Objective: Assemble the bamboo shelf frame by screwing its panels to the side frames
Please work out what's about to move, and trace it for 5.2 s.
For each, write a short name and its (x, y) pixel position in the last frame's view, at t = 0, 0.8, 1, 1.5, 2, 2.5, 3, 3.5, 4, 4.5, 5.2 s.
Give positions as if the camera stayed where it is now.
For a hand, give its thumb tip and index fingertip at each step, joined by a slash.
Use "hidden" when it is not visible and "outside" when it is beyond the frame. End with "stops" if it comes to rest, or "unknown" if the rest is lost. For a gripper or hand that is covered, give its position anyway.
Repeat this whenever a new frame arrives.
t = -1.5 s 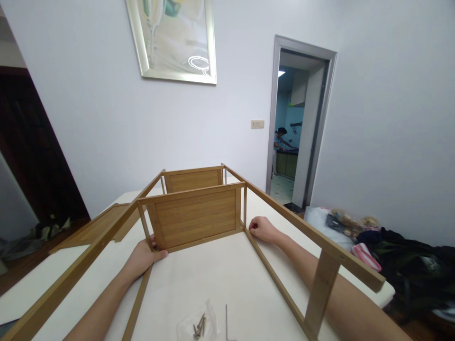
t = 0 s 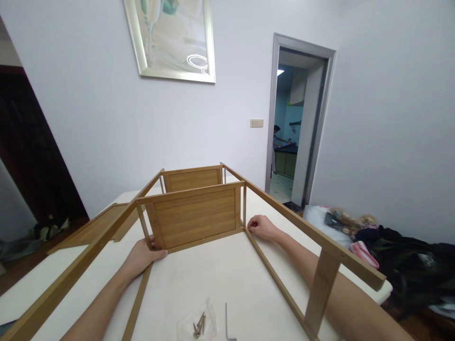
right hand: (253, 230)/(248, 231) (253, 229)/(248, 231) (253, 230)/(248, 231) (252, 230)/(248, 229) (250, 229)/(248, 232) (250, 229)/(247, 229) (250, 226)/(247, 227) (251, 226)/(248, 226) (247, 225)/(247, 224) (245, 225)/(245, 220) (252, 227)/(248, 227)

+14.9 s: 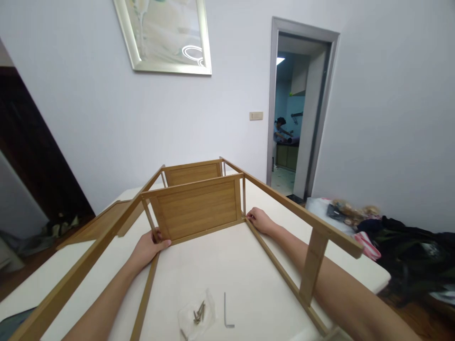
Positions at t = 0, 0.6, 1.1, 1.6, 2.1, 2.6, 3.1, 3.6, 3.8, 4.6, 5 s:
left hand: (172, 240)/(166, 233) (169, 243)/(165, 233) (164, 237)/(163, 228) (162, 234)/(162, 228) (168, 242)/(164, 233) (169, 239)/(165, 233) stops

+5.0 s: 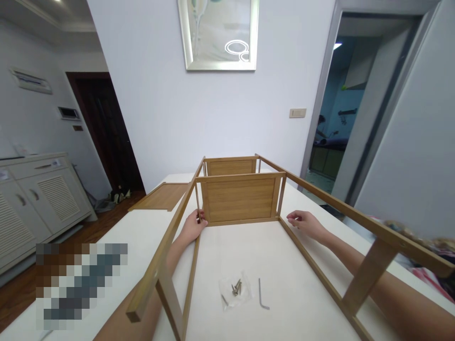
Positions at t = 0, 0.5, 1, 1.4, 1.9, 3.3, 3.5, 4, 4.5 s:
small metal screw: hidden hidden (241, 290) (242, 290) (204, 235) (198, 226) stops
left hand: (208, 221)/(206, 214) (231, 247)/(224, 243) (240, 296)/(245, 285) (239, 286)/(244, 285) (208, 229)/(207, 229) (194, 226)/(200, 226) (194, 226)/(201, 225) (194, 226)/(201, 223) (195, 226)/(198, 228)
right hand: (289, 218)/(288, 220) (283, 231)/(283, 235) (250, 228)/(247, 231) (256, 226)/(252, 230) (265, 218)/(262, 222) (269, 221)/(264, 223) (266, 220)/(263, 221) stops

